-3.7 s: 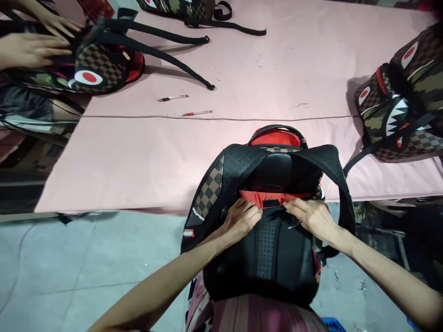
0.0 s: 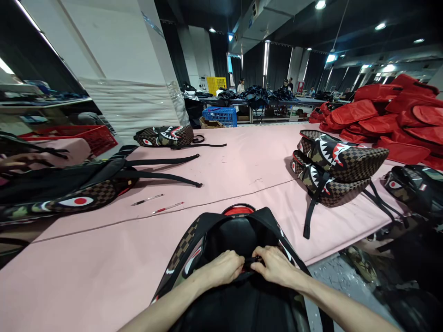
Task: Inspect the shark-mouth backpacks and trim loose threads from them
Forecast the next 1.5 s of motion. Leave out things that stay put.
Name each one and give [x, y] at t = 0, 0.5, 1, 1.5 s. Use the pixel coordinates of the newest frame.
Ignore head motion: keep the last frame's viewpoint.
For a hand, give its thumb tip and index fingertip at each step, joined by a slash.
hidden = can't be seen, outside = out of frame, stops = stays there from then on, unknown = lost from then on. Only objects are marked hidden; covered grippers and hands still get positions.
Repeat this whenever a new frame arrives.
shark-mouth backpack with black padded back: [239, 281] [232, 325] [226, 313] [226, 309]
left hand: [238, 268]/[237, 276] [226, 263]/[227, 270] [224, 262]/[224, 268] [222, 256]/[223, 262]
right hand: [254, 264]/[252, 258] [248, 267]/[248, 263] [234, 266]/[240, 266] [238, 264]/[241, 266]

